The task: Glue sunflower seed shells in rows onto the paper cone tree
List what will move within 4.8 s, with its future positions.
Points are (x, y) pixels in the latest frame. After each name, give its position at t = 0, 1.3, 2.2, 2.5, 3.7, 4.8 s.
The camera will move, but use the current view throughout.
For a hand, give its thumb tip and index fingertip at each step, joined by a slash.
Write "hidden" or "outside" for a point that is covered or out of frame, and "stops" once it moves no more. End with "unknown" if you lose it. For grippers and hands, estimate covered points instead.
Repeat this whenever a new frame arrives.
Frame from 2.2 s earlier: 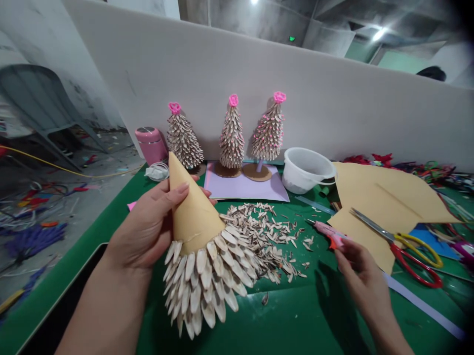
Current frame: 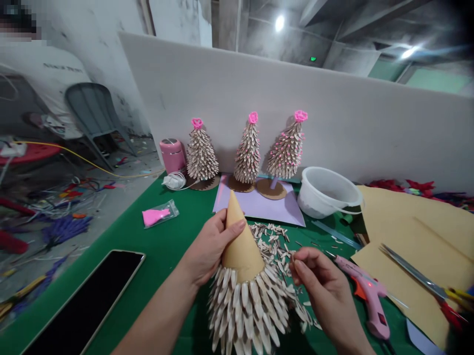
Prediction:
paper cone tree partly covered with seed shells: (244, 276) (234, 280) stops
sunflower seed shell: (292, 257) (247, 282) (246, 282) (247, 282) (245, 285) (245, 288)
left hand: (249, 220)/(245, 218) (250, 226)/(243, 221) (251, 226)/(245, 222) stops
right hand: (297, 265)/(296, 260) (259, 304)/(240, 298) (255, 303)/(242, 298) (258, 303)/(242, 297) (257, 302)/(240, 297) (256, 305)/(245, 297)

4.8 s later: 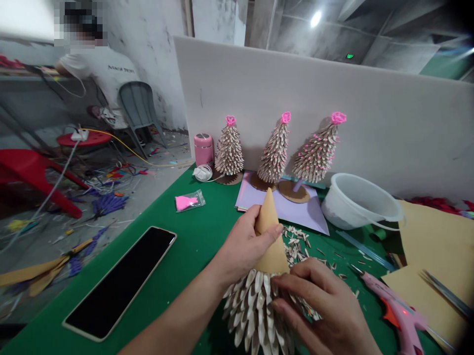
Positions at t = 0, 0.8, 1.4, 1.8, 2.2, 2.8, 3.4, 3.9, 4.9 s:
paper cone tree partly covered with seed shells: (265, 272) (265, 272) (265, 273) (264, 274) (265, 274) (264, 274) (264, 274) (265, 275) (244, 246)
left hand: (286, 224)/(279, 216) (287, 226)/(280, 220) (287, 225)/(280, 219) (287, 225)/(280, 218) (288, 226)/(281, 218) (288, 227)/(281, 218) (288, 227)/(281, 218) (286, 226)/(279, 219) (251, 199)/(247, 193)
right hand: (284, 298)/(274, 287) (283, 301)/(273, 288) (281, 296)/(273, 288) (282, 297)/(275, 291) (282, 299)/(273, 291) (282, 301)/(273, 293) (283, 301)/(272, 295) (292, 309)/(283, 290) (322, 293)/(315, 290)

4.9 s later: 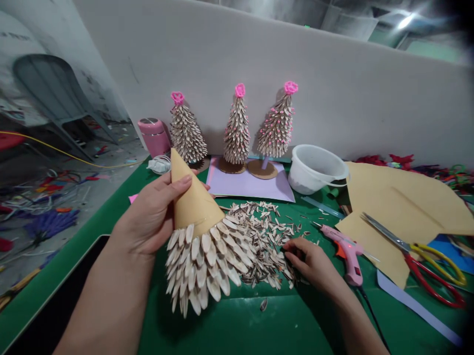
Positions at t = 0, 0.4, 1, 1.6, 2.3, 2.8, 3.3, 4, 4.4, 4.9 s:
paper cone tree partly covered with seed shells: (200, 232) (206, 235) (226, 248) (231, 254) stops
sunflower seed shell: hidden hidden (291, 236) (274, 243) (243, 251) (241, 254) (243, 252) (241, 255) stops
left hand: (198, 181)/(199, 177) (206, 183)/(205, 181) (231, 194)/(227, 188) (240, 200)/(237, 196) (242, 201)/(240, 197) (242, 202)/(240, 197) (242, 201)/(239, 196) (242, 201)/(238, 198) (243, 203)/(238, 200) (244, 205)/(241, 200)
right hand: (288, 254)/(284, 252) (275, 260)/(275, 264) (292, 239)/(293, 236) (281, 252)/(274, 247) (261, 263)/(242, 256) (257, 266)/(241, 260) (263, 265)/(246, 258) (253, 266)/(242, 263) stops

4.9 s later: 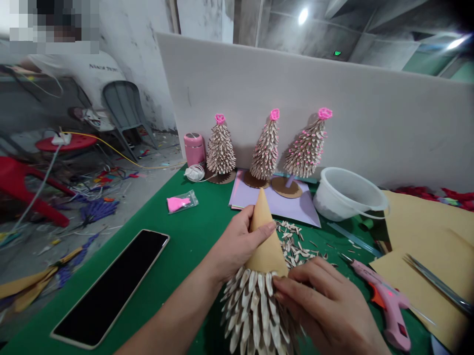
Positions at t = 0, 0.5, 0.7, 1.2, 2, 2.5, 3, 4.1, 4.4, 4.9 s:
paper cone tree partly covered with seed shells: (261, 272) (260, 273) (260, 272) (261, 272) (262, 273) (261, 268) (245, 251) (254, 258) (256, 264) (255, 266)
left hand: (279, 224)/(273, 218) (280, 223)/(273, 216) (281, 224)/(274, 216) (280, 224)/(275, 216) (279, 222)/(272, 217) (269, 214)/(264, 210) (249, 199)/(245, 195) (259, 206)/(256, 198) (262, 211)/(261, 201) (265, 213)/(263, 204)
right hand: (286, 289)/(275, 285) (286, 290)/(275, 286) (287, 289)/(275, 288) (286, 291)/(272, 287) (304, 304)/(286, 283) (363, 265)/(358, 242) (318, 265)/(314, 263) (323, 262)/(313, 249) (317, 268)/(305, 261) (318, 270)/(314, 276)

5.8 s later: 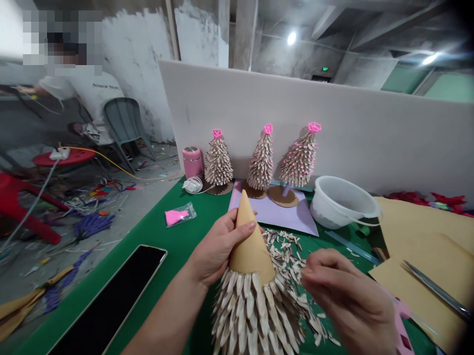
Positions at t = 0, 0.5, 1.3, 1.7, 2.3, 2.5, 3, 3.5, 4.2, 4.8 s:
sunflower seed shell: (302, 270) (268, 279) (266, 279) (266, 280) (266, 280) (266, 280) (266, 281) (266, 281) stops
left hand: (258, 223)/(256, 216) (262, 225)/(258, 219) (262, 225)/(258, 222) (263, 226)/(259, 222) (264, 226)/(259, 222) (264, 227)/(259, 222) (265, 229)/(260, 222) (266, 229)/(260, 222) (266, 229)/(260, 222) (261, 225)/(259, 216)
right hand: (305, 283)/(301, 277) (285, 293)/(271, 288) (280, 290)/(267, 289) (279, 295)/(266, 292) (276, 294)/(266, 290) (278, 294)/(268, 293) (278, 296)/(266, 293) (279, 298)/(267, 295) (278, 295)/(266, 292) (321, 298)/(309, 274)

